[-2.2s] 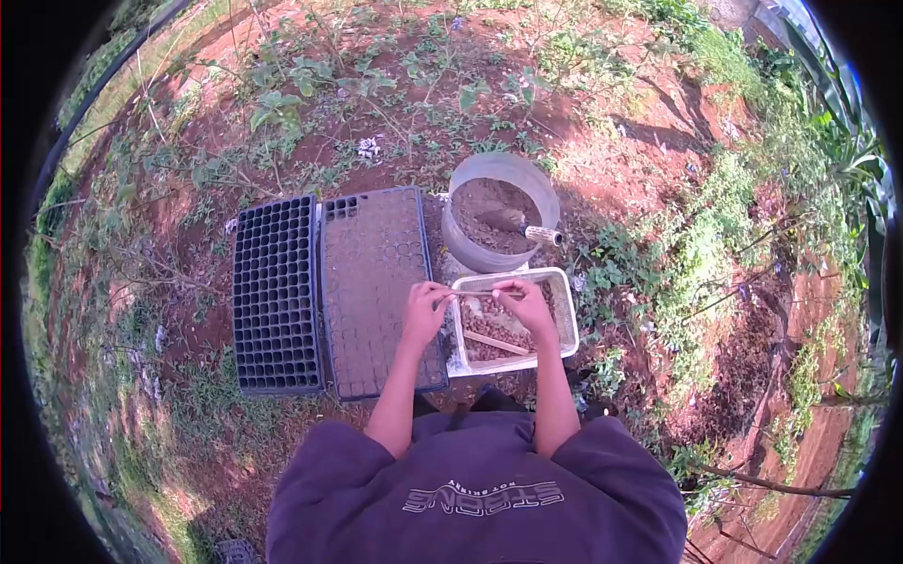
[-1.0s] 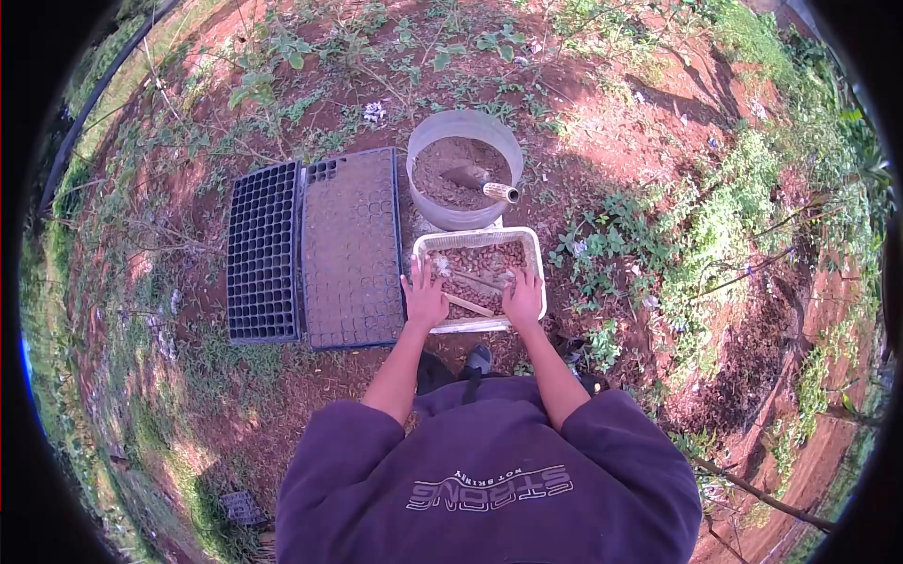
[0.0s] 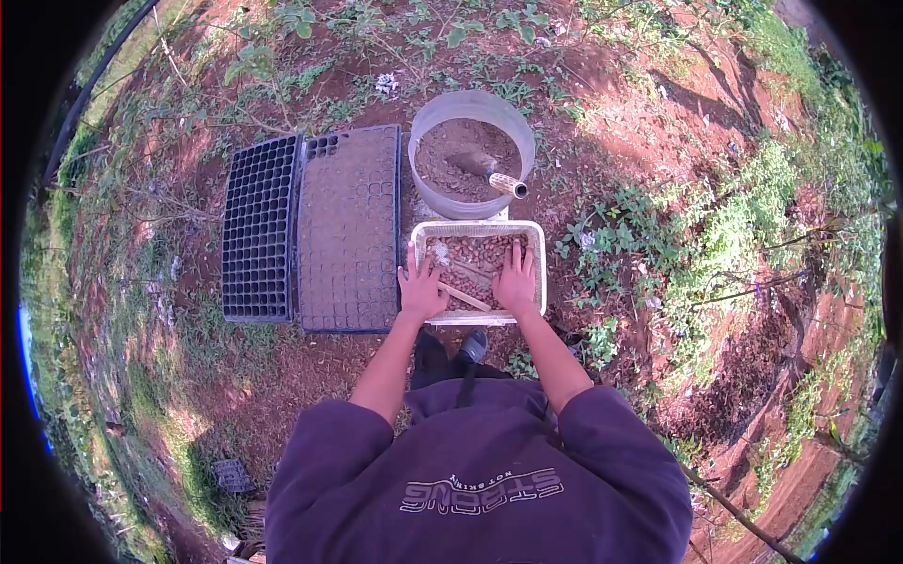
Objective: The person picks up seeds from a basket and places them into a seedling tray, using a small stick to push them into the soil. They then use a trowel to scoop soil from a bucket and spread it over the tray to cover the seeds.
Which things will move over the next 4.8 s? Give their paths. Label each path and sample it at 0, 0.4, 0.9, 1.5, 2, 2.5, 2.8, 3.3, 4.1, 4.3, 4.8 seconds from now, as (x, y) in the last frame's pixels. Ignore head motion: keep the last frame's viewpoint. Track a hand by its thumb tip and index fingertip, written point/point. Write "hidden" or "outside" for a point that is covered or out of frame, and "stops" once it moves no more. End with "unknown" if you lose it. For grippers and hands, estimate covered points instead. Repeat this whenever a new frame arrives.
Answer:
small brown seed: hidden hidden hidden hidden (476, 263) (417, 234) (365, 204) (345, 149) hidden hidden hidden
left hand: (444, 293)/(438, 269) (443, 293)/(440, 269) (443, 293)/(440, 269) (444, 293)/(440, 270) (443, 292)/(442, 271) (374, 258)/(372, 242) (321, 220)/(319, 207) (328, 166)/(326, 148) (329, 167)/(329, 147) (329, 169)/(330, 148) (325, 174)/(326, 160)
right hand: (500, 274)/(508, 249) (503, 268)/(502, 250) (499, 267)/(496, 257) (495, 263)/(495, 258) (476, 265)/(480, 262) (414, 236)/(420, 223) (365, 205)/(367, 198) (346, 149)/(347, 144) (344, 145)/(345, 134) (344, 146)/(346, 134) (356, 178)/(352, 162)

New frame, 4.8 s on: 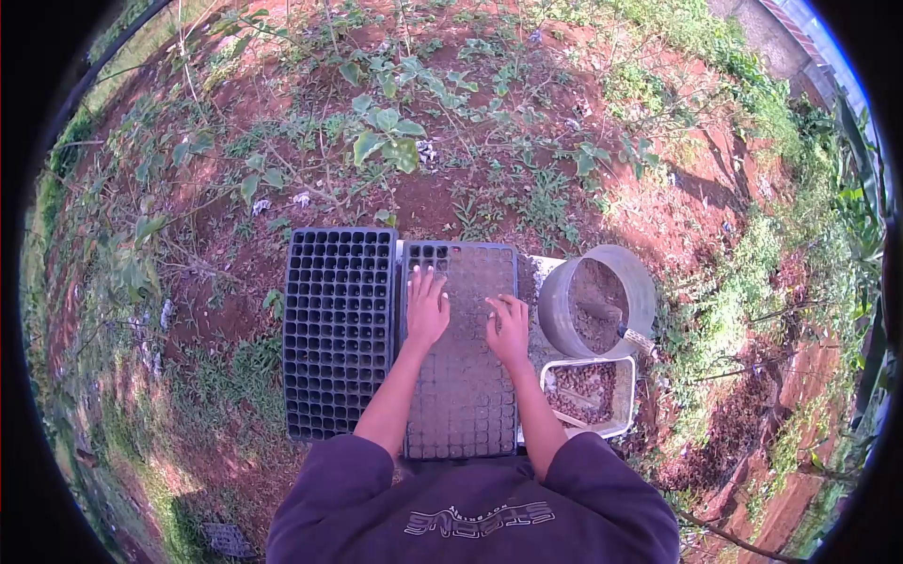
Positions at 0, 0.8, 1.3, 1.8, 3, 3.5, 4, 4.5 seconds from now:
small thin stick: (577, 398) (577, 398) (566, 391) (564, 397) (459, 316) (459, 263) (460, 246) (454, 258)
left hand: (443, 297)/(443, 280) (551, 412)/(559, 401) (550, 415)/(555, 396) (551, 407)/(556, 397) (446, 319)/(445, 314) (441, 276)/(433, 253) stops
right hand: (495, 317)/(493, 299) (577, 402)/(576, 391) (578, 398)/(578, 386) (570, 399)/(572, 392) (464, 321)/(464, 314) (463, 269)/(464, 263) (465, 253)/(467, 246) (465, 262)/(467, 256)

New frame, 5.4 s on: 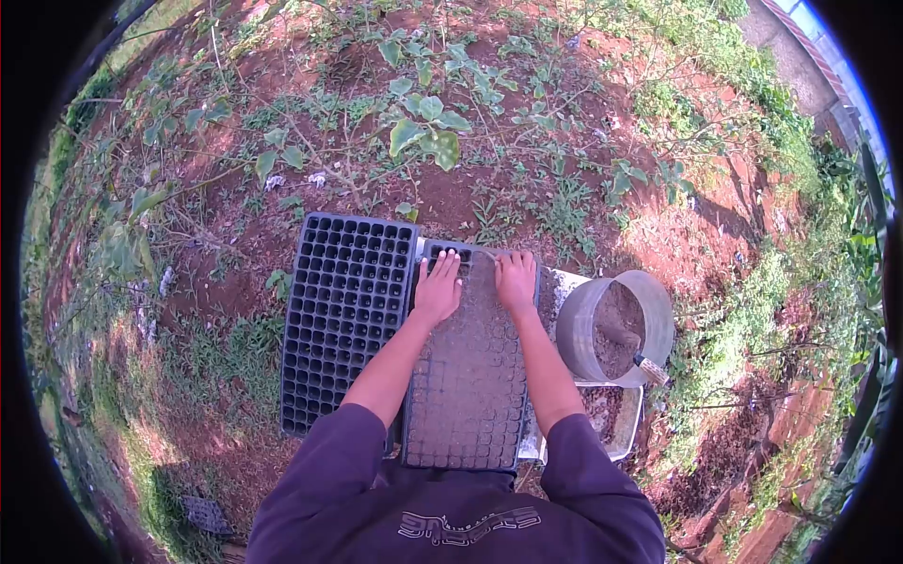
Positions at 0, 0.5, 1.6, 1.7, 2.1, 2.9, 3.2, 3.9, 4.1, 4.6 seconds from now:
small thin stick: (492, 257) (486, 321) (574, 412) (574, 412) (575, 415) stops
metal hand trowel: (634, 352) (634, 352) (634, 352) (634, 352) (634, 352) (634, 352) (635, 350) (670, 337) (669, 328) (641, 334)
left hand: (456, 281)/(455, 256) (473, 324)/(471, 314) (561, 427)/(566, 413) (561, 427)/(564, 412) (559, 429)/(561, 418) (562, 396)/(565, 386) (587, 354)/(591, 338) (601, 327)/(594, 295) stops
right hand: (495, 265)/(496, 259) (497, 327)/(496, 321) (577, 419)/(578, 414) (578, 418)/(578, 414) (581, 417)/(583, 411) (651, 394)/(659, 387) (640, 367)/(650, 356) (678, 347)/(684, 342) (682, 328)/(685, 328) (650, 337)/(655, 335)

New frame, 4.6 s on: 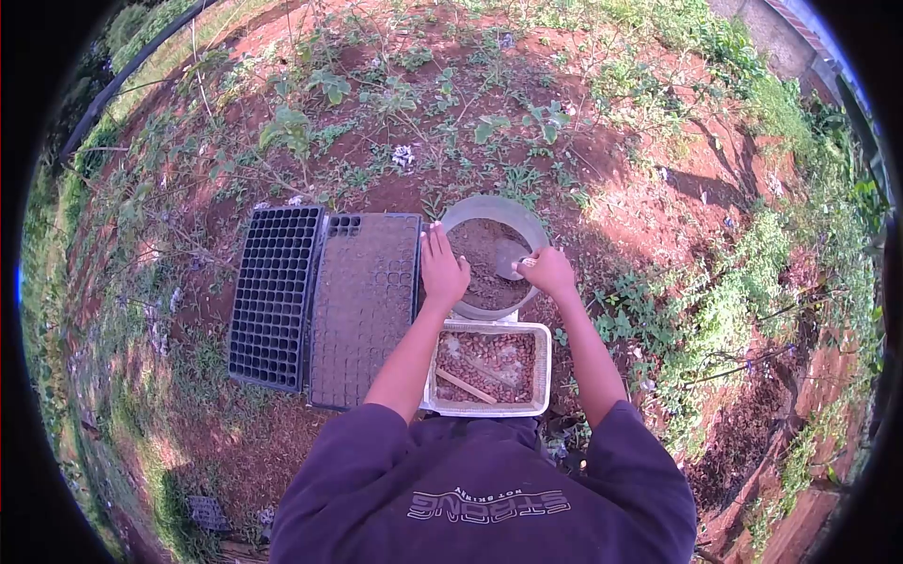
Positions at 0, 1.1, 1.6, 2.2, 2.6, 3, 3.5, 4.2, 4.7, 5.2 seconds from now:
metal hand trowel: (518, 264) (522, 261) (510, 256) (496, 268) (492, 274) (528, 249) (520, 266) (527, 250) (501, 258) (502, 259)
right hand: (520, 261)/(534, 261) (524, 268)/(536, 267) (506, 257)/(520, 258) (492, 275)/(503, 271) (495, 276)/(505, 272) (519, 265)/(529, 255) (520, 270)/(532, 269) (527, 250)/(541, 252) (503, 251)/(513, 254) (503, 268)/(508, 256)

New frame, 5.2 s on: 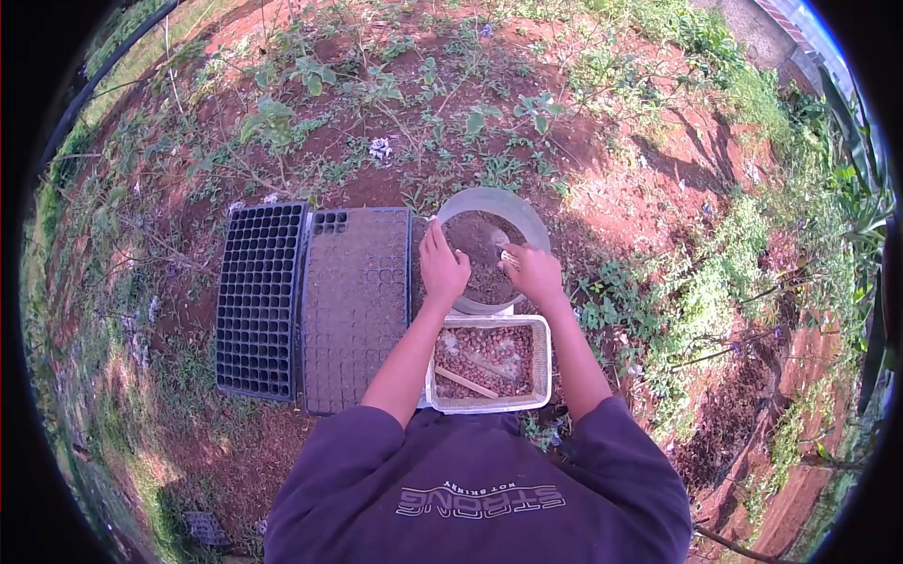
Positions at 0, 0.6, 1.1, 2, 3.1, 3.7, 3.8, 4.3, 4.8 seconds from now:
metal hand trowel: (501, 252) (495, 255) (511, 237) (500, 250) (516, 263) (511, 270) (509, 271) (528, 284) (504, 320)
right hand: (504, 262)/(507, 250) (498, 260)/(504, 255) (510, 250)/(513, 240) (496, 263)/(502, 246) (524, 272)/(532, 266) (521, 280)/(529, 272) (520, 282)/(527, 277) (541, 295)/(542, 289) (527, 334)/(528, 320)

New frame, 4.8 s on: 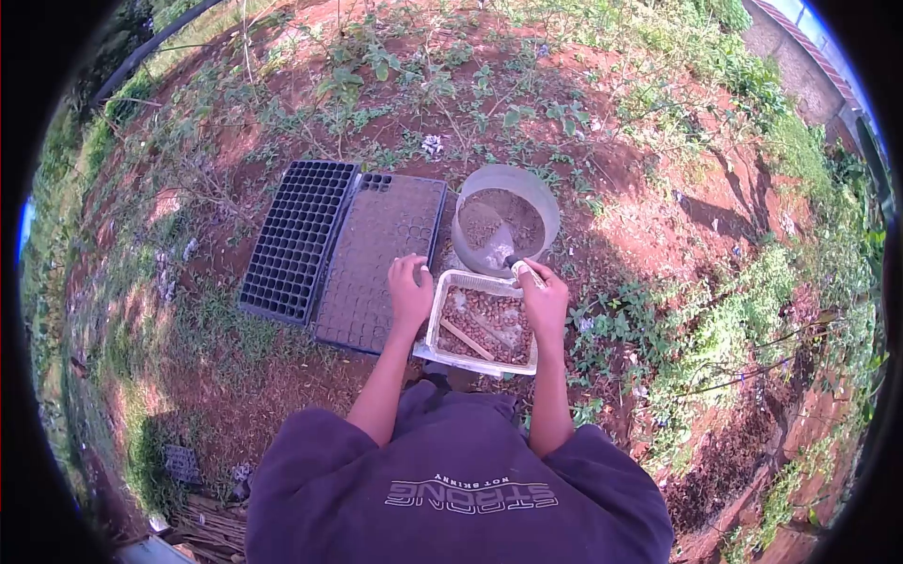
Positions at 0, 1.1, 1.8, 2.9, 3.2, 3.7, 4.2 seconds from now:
metal hand trowel: (504, 257) (398, 210) (399, 200) (402, 197) (396, 191) (392, 186) (389, 177)
left hand: (422, 269)/(423, 261) (351, 217)/(352, 213) (379, 178)/(380, 171) (370, 202)/(368, 185) (370, 208)/(368, 191) stops
right hand: (522, 270)/(525, 264) (403, 219)/(409, 217) (399, 211)/(409, 209) (402, 206)/(413, 206) (398, 196)/(410, 196) (394, 190)/(407, 190) (387, 185)/(399, 179)

